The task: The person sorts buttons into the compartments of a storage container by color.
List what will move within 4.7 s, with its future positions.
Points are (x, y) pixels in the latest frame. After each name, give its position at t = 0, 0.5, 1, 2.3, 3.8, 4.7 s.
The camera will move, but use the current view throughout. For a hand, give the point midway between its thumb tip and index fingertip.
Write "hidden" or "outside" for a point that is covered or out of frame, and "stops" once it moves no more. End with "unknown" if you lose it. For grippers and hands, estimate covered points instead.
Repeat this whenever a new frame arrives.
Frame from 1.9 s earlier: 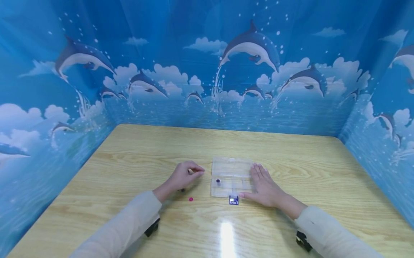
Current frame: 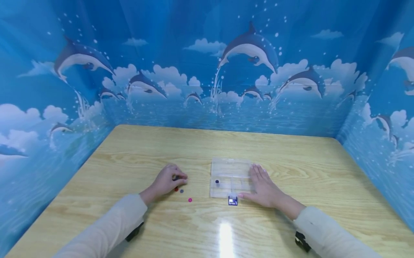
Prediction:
red button: hidden hidden (184, 179) (185, 179) (191, 177) (197, 175)
left hand: (187, 180) (185, 180) (184, 181) (182, 180) (190, 177) (196, 175)

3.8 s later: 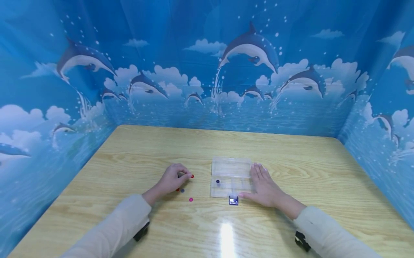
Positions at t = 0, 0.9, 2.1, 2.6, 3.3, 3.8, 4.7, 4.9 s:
red button: (192, 176) (198, 175) (205, 172) (210, 172) (216, 173) (222, 174) (228, 179) (228, 179)
left hand: (191, 177) (196, 175) (203, 171) (207, 171) (214, 172) (220, 174) (226, 179) (227, 179)

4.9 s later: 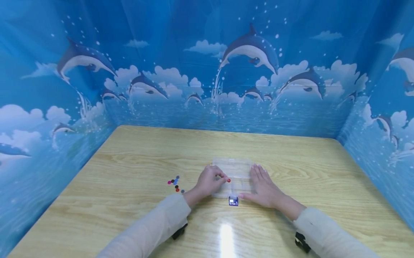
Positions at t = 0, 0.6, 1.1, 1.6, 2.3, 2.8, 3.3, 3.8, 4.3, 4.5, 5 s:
left hand: (227, 180) (226, 179) (218, 174) (211, 173) (201, 171) (196, 172) (191, 175) (186, 179) (181, 182) (180, 184) (179, 189)

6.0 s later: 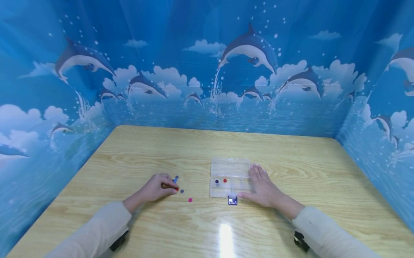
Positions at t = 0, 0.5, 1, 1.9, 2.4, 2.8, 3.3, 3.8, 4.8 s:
red button: (177, 189) (176, 189) (176, 189) (176, 189) (178, 187) (179, 185) (181, 182) (186, 180) (196, 176)
left hand: (176, 191) (177, 191) (176, 191) (175, 191) (176, 187) (176, 185) (179, 182) (183, 180) (193, 176)

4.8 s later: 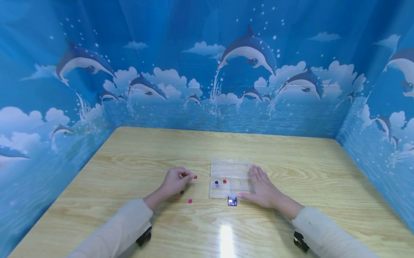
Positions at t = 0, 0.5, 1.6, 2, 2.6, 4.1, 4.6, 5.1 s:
red button: (195, 177) (201, 176) (215, 177) (221, 177) (227, 180) (223, 183) stops
left hand: (193, 177) (198, 176) (212, 177) (219, 178) (225, 180) (223, 179) (216, 179) (210, 179)

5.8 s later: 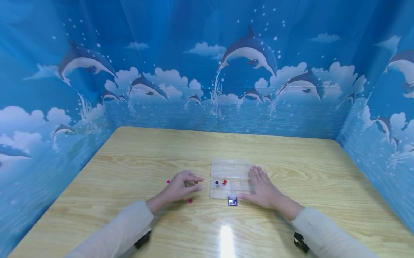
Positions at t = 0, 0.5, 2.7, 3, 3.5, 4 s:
left hand: (202, 185) (197, 191) (191, 202) (190, 202) (189, 201) (192, 197)

